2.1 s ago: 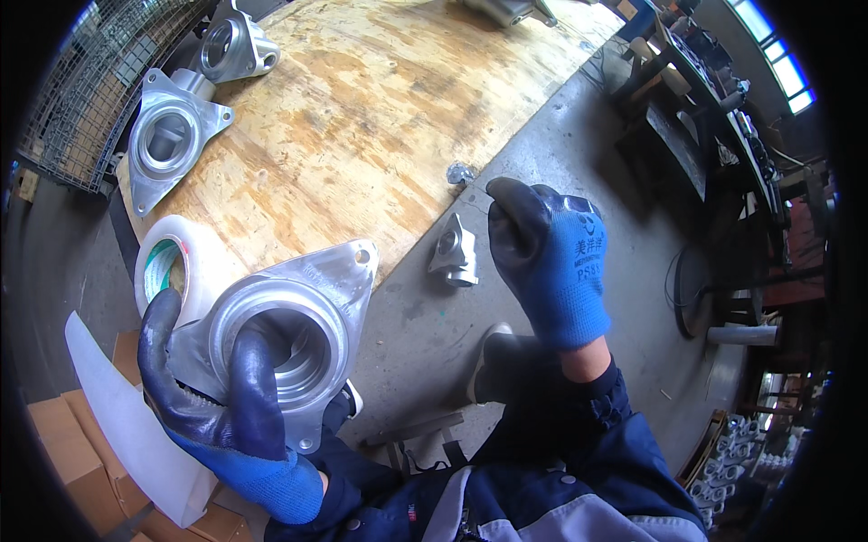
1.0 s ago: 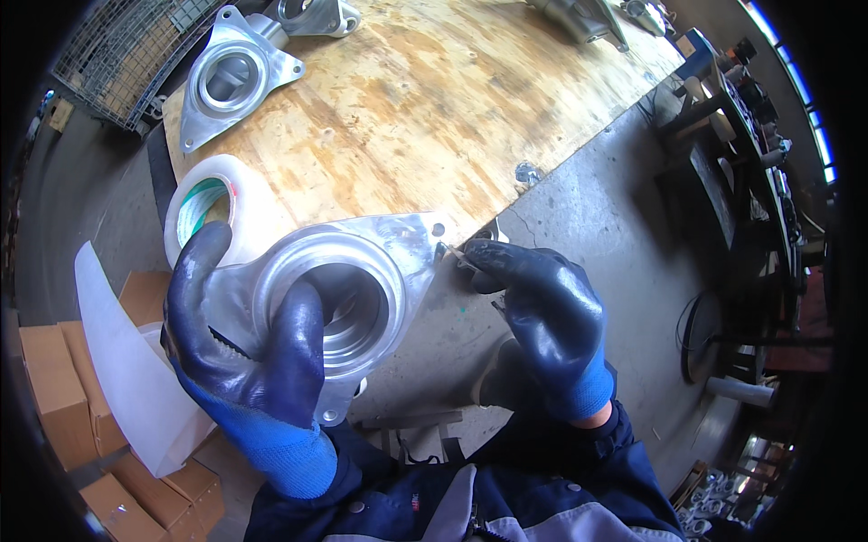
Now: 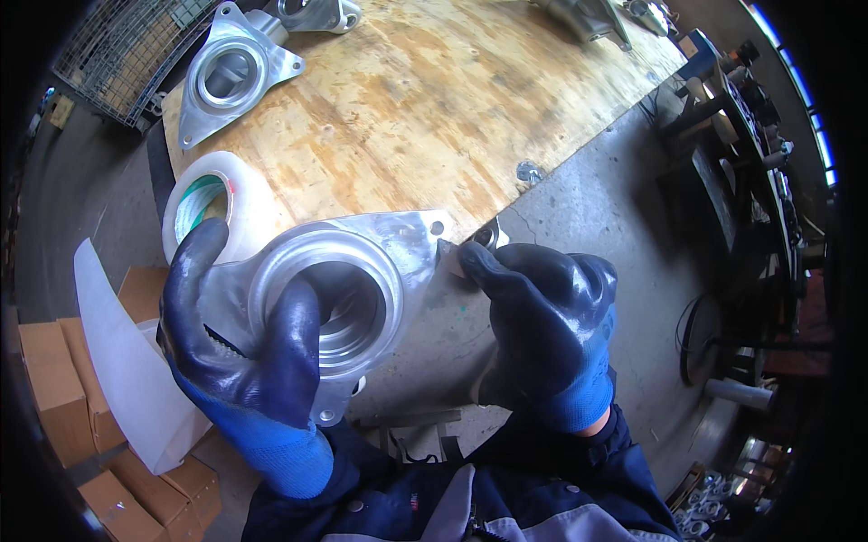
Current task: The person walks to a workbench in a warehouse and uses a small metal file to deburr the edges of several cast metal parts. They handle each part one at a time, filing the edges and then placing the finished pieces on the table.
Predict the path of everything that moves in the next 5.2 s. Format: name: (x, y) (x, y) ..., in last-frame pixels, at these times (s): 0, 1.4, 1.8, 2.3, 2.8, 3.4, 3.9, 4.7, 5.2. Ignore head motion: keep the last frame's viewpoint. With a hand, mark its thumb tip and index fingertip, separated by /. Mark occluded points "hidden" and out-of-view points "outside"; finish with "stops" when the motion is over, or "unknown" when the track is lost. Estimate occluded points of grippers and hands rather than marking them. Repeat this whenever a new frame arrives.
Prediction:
small flat metal blade: (452, 249) (467, 257) (461, 259) (458, 259) (463, 263) (442, 267) (430, 271) (432, 283) (432, 274)
right hand: (503, 305)/(472, 257) (514, 291)/(486, 262) (510, 294)/(478, 266) (498, 293)/(473, 264) (504, 292)/(476, 263) (481, 306)/(467, 267) (473, 317)/(452, 274) (480, 330)/(456, 282) (487, 307)/(463, 280)

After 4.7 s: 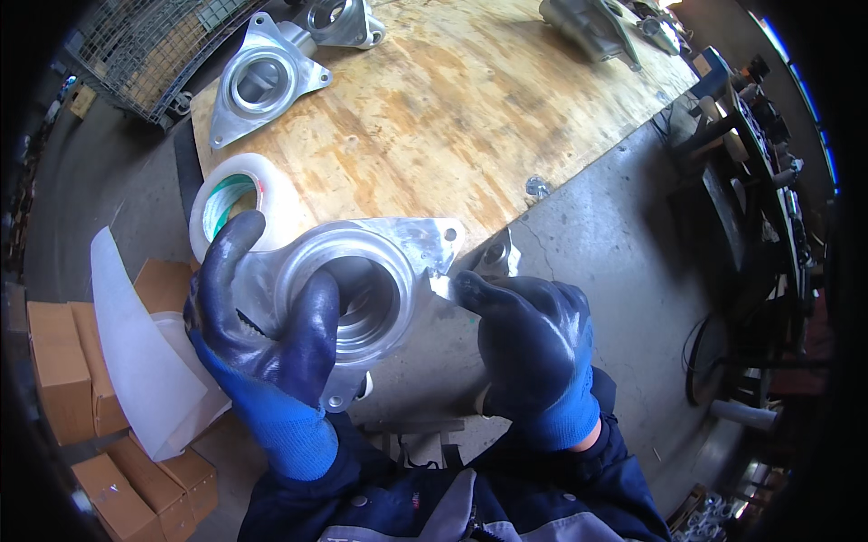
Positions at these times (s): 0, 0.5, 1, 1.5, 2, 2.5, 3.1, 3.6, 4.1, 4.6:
small flat metal blade: (441, 286) (442, 278) (451, 269) (514, 250) (459, 273) (451, 269) (456, 266) (450, 274) (453, 272) (525, 233)
right hand: (484, 333)/(462, 284) (492, 311)/(469, 283) (480, 286)/(466, 278) (542, 272)/(523, 254) (475, 305)/(473, 286) (469, 305)/(464, 281) (470, 301)/(464, 279) (468, 311)/(464, 287) (469, 307)/(465, 283) (536, 272)/(531, 236)

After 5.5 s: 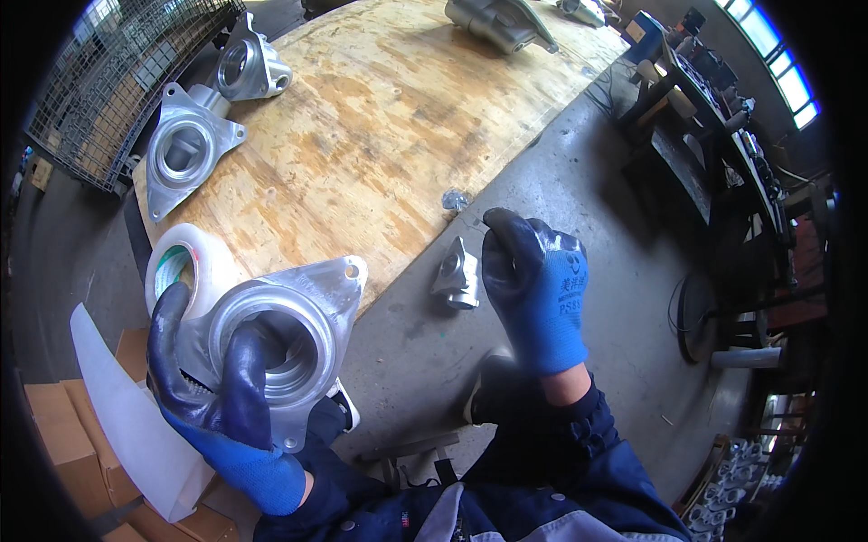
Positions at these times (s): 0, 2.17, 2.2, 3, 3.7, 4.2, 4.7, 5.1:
small flat metal blade: (476, 225) (393, 284) (392, 284) (384, 293) (377, 307) (398, 258) (390, 246) (436, 230)
left hand: (232, 336)/(179, 287) (247, 342)/(178, 291) stops
right hand: (492, 245)/(493, 237) (427, 310)/(405, 284) (428, 309)/(406, 283) (422, 319)/(399, 290) (411, 333)/(387, 309) (369, 297)/(368, 244) (361, 283)/(360, 251) (420, 256)/(399, 252)

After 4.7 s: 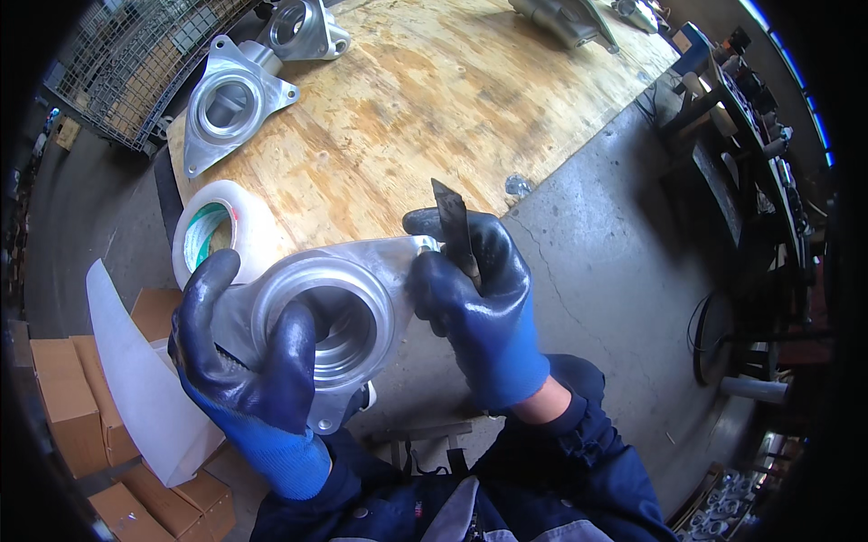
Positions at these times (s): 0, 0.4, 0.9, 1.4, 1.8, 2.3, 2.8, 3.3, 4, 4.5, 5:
small flat metal blade: (453, 225) (502, 214) (445, 272) (470, 249) (450, 281) (447, 270) (499, 235) (430, 288) (417, 288) (483, 227) (432, 285)
right hand: (419, 259)/(420, 227) (485, 238)/(459, 233) (455, 314)/(461, 306) (470, 291)/(481, 290) (462, 307)/(462, 306) (464, 299)/(461, 303) (496, 276)/(495, 276) (449, 323)/(443, 312) (457, 341)/(430, 305) (462, 274)/(465, 246) (450, 320)/(448, 295)

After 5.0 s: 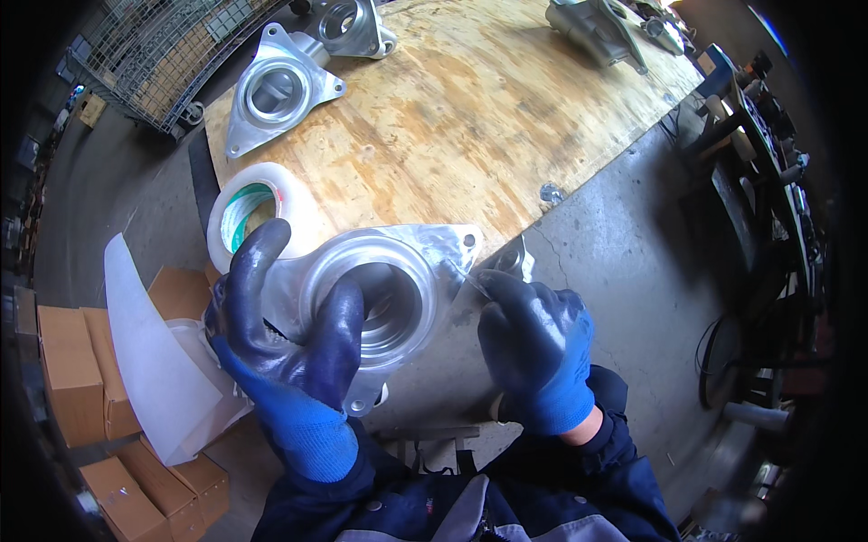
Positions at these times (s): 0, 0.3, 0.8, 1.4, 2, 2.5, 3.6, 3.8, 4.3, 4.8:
right hand: (482, 315)/(483, 289) (479, 321)/(478, 292) (493, 327)/(480, 303) (478, 314)/(479, 311) (478, 306)/(480, 309) (486, 305)/(488, 301) (470, 317)/(475, 312) stops

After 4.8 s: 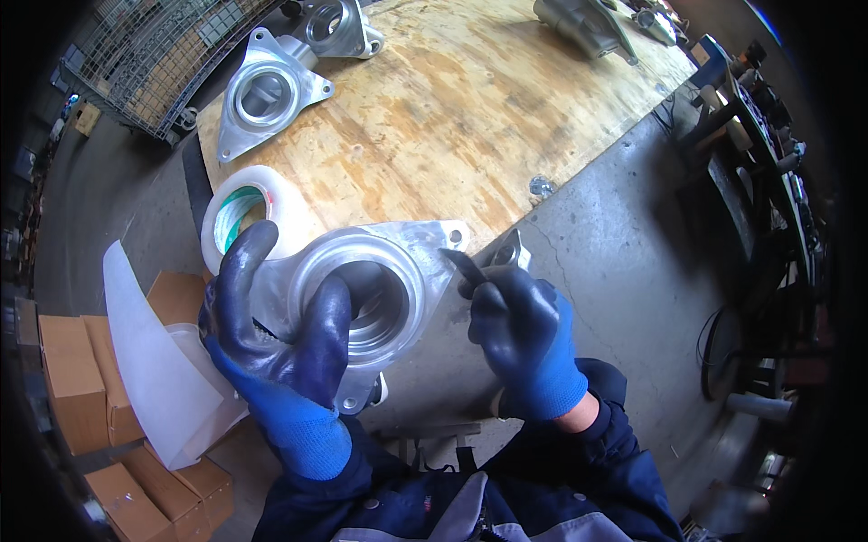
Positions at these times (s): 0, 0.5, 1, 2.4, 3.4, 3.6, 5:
triangular cast metal flange housing: (355, 297) (355, 297) (352, 298) (347, 298) (355, 295) (339, 300) (163, 450)
small flat metal blade: (464, 266) (448, 284) (476, 262) (465, 263) (467, 267) (444, 299) hidden
left hand: (330, 285)/(261, 232) (321, 290)/(259, 230) (319, 290)/(258, 230) (317, 287)/(255, 229) (327, 287)/(259, 230) (308, 288)/(247, 235) (133, 481)/(112, 442)
right hand: (464, 305)/(470, 303) (459, 315)/(465, 313) (482, 293)/(482, 294) (475, 296)/(476, 295) (466, 310)/(468, 305) (472, 324)/(456, 324) (490, 314)/(479, 331)

